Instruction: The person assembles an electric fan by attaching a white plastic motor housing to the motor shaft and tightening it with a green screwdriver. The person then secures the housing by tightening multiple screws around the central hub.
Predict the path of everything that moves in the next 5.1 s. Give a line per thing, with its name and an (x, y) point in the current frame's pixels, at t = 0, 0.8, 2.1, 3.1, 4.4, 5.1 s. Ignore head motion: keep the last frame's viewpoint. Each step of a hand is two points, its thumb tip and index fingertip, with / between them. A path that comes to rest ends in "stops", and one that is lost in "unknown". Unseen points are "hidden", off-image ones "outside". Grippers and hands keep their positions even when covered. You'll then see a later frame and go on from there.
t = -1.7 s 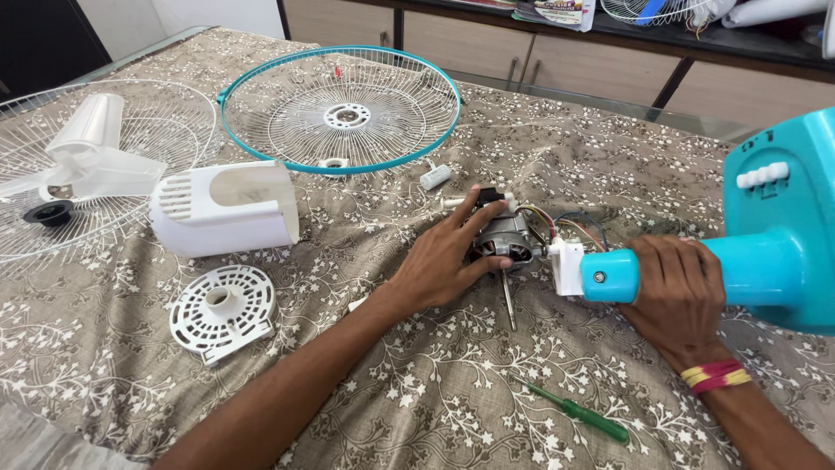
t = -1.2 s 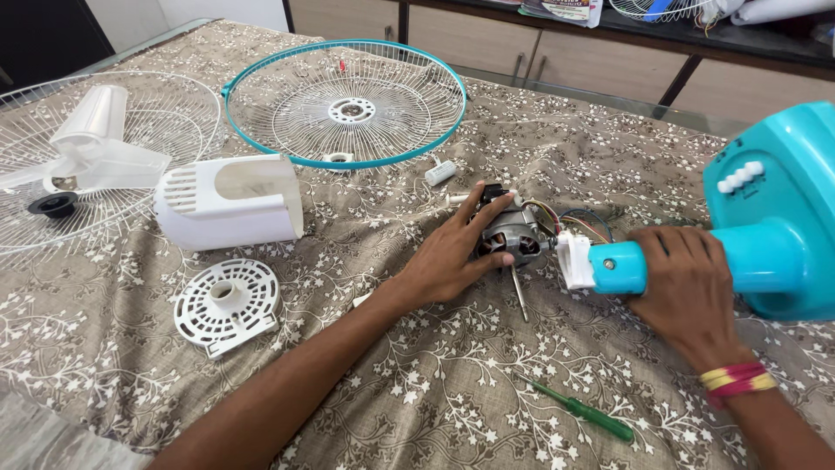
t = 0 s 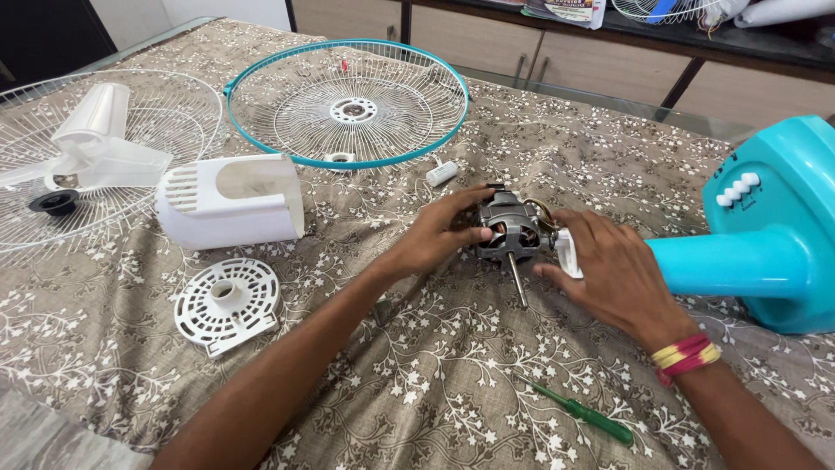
white cup-shaped motor housing: (230, 202) (247, 201) (432, 205) (242, 104) (283, 109) (283, 109)
white round perforated motor plate: (227, 304) (227, 304) (227, 304) (227, 304) (227, 304) (273, 259)
left hand: (489, 236)/(492, 192) (254, 255)/(259, 140) (394, 166)/(408, 177) (259, 148)/(233, 94) (260, 293)/(264, 243) (276, 269)/(264, 193)
right hand: (539, 271)/(557, 215) (538, 258)/(556, 225) (541, 260)/(559, 225) (537, 262)/(556, 225) (538, 264)/(555, 226) (529, 255)/(512, 212)

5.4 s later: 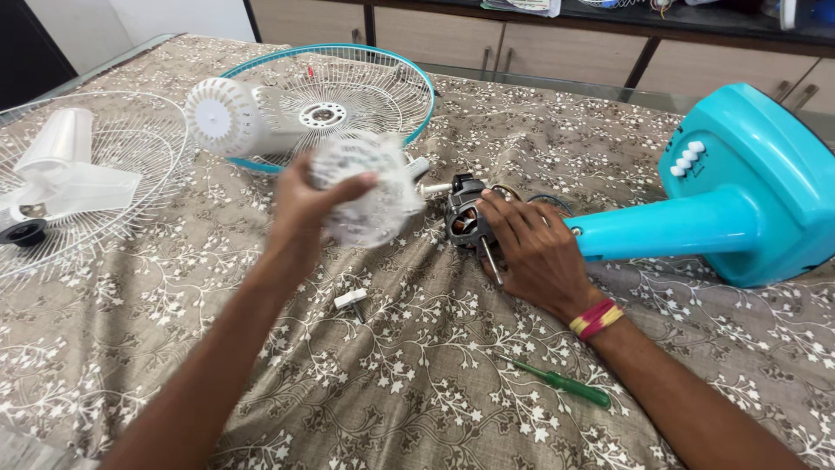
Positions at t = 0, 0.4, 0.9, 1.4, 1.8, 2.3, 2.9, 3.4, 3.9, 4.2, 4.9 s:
teal fan stand with motor: (691, 222) (700, 221) (690, 192) (706, 198) (728, 169) (705, 139) (687, 127) (701, 151) (699, 142) (701, 144) (694, 144)
white round perforated motor plate: (365, 188) (405, 200) (422, 201) (428, 184) (438, 205) (429, 244) (415, 233) (417, 227) (444, 132) (473, 132) (456, 126)
left hand: (369, 185)/(346, 156) (391, 185)/(405, 192) (413, 189)/(441, 201) (419, 179)/(459, 185) (427, 198)/(479, 206) (406, 234)/(460, 259) (386, 221)/(457, 257) (401, 209)/(427, 240) (453, 134)/(400, 99) (486, 117)/(445, 93) (437, 105)/(424, 88)
right hand: (480, 253)/(484, 198) (485, 254)/(488, 184) (472, 229)/(486, 152) (475, 219)/(496, 128) (523, 219)/(504, 143) (497, 256)/(489, 178) (490, 267)/(496, 181) (463, 254)/(472, 170) (470, 248)/(490, 130) (469, 254)/(485, 176) (497, 230)/(502, 160)

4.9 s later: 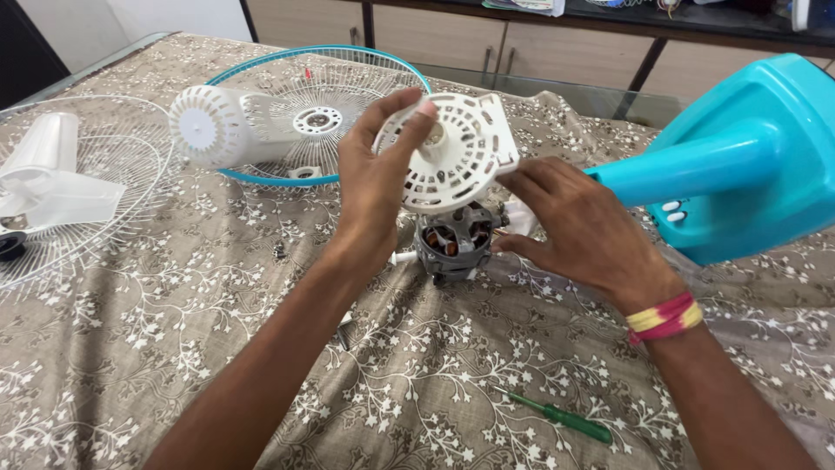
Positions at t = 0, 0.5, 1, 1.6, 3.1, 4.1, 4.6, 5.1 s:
teal fan stand with motor: (707, 164) (710, 165) (707, 162) (707, 162) (710, 164) (704, 163) (700, 162) (695, 151)
white round perforated motor plate: (444, 151) (458, 149) (457, 185) (457, 218) (463, 227) (466, 215) stops
left hand: (428, 117)/(415, 97) (426, 159)/(396, 140) (418, 173)/(400, 167) (454, 257)/(466, 185) (445, 265)/(453, 200) (492, 272)/(446, 195) (496, 274)/(442, 192) (481, 253)/(436, 215)
right hand: (493, 249)/(498, 175) (495, 252)/(511, 188) (481, 252)/(514, 184) (506, 246)/(500, 151) (520, 244)/(501, 158) (522, 245)/(504, 169) (518, 244)/(503, 176) (517, 241)/(500, 156)

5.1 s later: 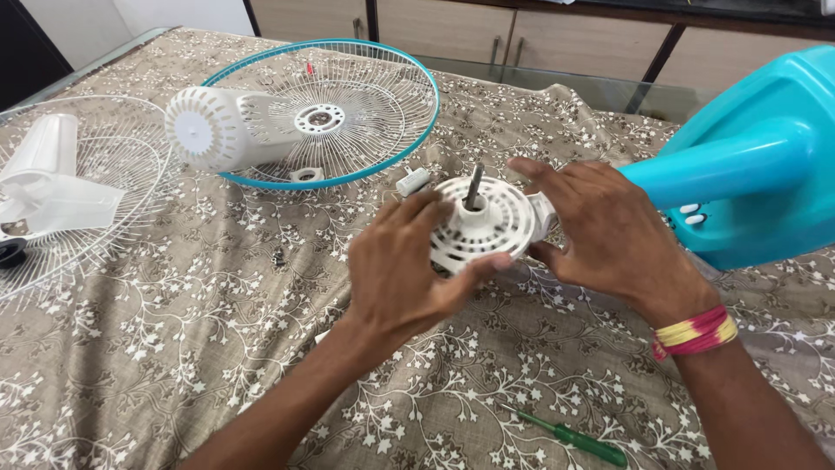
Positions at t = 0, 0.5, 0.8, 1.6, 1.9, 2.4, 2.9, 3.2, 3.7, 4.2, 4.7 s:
teal fan stand with motor: (731, 161) (726, 162) (727, 162) (730, 165) (727, 161) (725, 160) (721, 151) (706, 146) (692, 141) (680, 139) (671, 143)
left hand: (492, 267)/(444, 223) (437, 257)/(443, 181) (445, 287)/(448, 196) (474, 279)/(443, 188) (486, 278)/(447, 186) (477, 273)/(435, 190) (464, 273)/(442, 194) (479, 282)/(437, 196) (477, 284)/(437, 196) (467, 267)/(422, 171) (466, 272)/(426, 172)
right hand: (530, 252)/(514, 162) (536, 251)/(513, 161) (533, 250)/(512, 161) (536, 249)/(514, 160) (517, 258)/(514, 178) (504, 284)/(505, 202) (499, 278)/(503, 214) (504, 276)/(496, 211) (510, 274)/(499, 206) (499, 284)/(500, 196) (504, 279)/(506, 210)

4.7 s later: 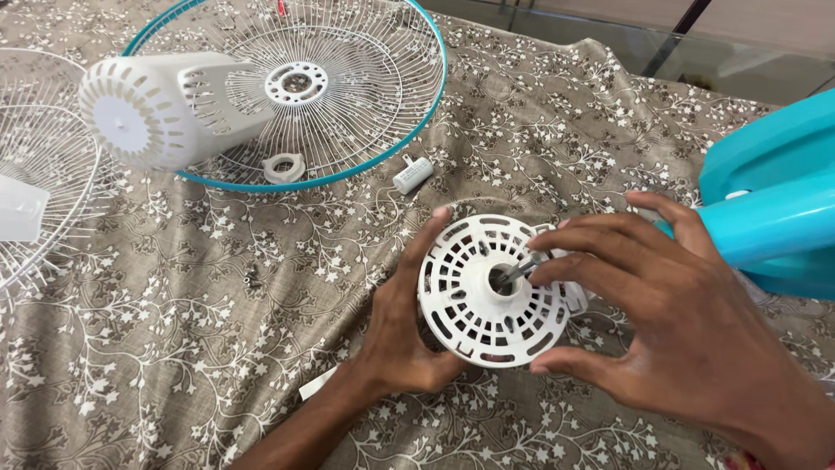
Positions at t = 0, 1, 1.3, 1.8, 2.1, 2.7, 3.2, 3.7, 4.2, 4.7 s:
teal fan stand with motor: (785, 218) (776, 225) (778, 226) (779, 229) (779, 232) (767, 235) (728, 247) (666, 296) (658, 281) (693, 268)
white round perforated motor plate: (496, 290) (491, 291) (491, 290) (492, 291) (493, 294) (494, 289) (485, 297) (475, 306) (483, 295) (475, 323)
left hand: (482, 335)/(436, 212) (494, 336)/(423, 208) (491, 332)/(429, 211) (494, 335)/(431, 215) (493, 338)/(428, 210) (498, 341)/(420, 206) (480, 351)/(454, 236) (469, 384)/(412, 231) (471, 329)/(412, 218) (479, 350)/(440, 244)
right hand: (536, 376)/(542, 283) (514, 395)/(537, 241) (506, 389)/(532, 234) (506, 393)/(527, 234) (510, 403)/(531, 234) (533, 376)/(550, 201) (319, 350)/(313, 293) (230, 258)/(216, 267) (241, 262)/(239, 266) (207, 269)/(190, 255)

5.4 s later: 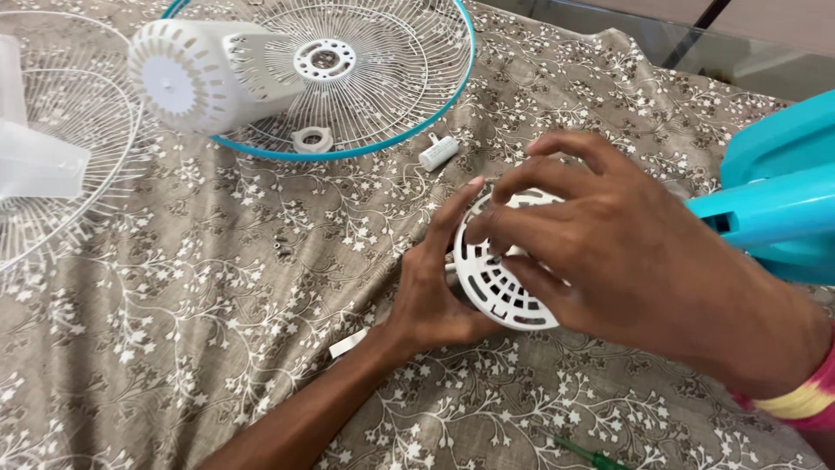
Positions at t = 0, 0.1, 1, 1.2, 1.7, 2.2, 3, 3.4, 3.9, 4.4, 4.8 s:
teal fan stand with motor: (791, 210) (783, 206) (759, 205) (760, 207) (748, 207) (743, 212) (739, 209) stops
right hand: (509, 268)/(489, 228) (516, 274)/(485, 235) (530, 260)/(502, 247) (520, 263)/(506, 248) (546, 268)/(511, 241) (526, 261)/(517, 245) (546, 265)/(511, 242) (519, 259)/(501, 247) (534, 259)/(513, 252) (536, 260)/(513, 243) (495, 267)/(514, 233)

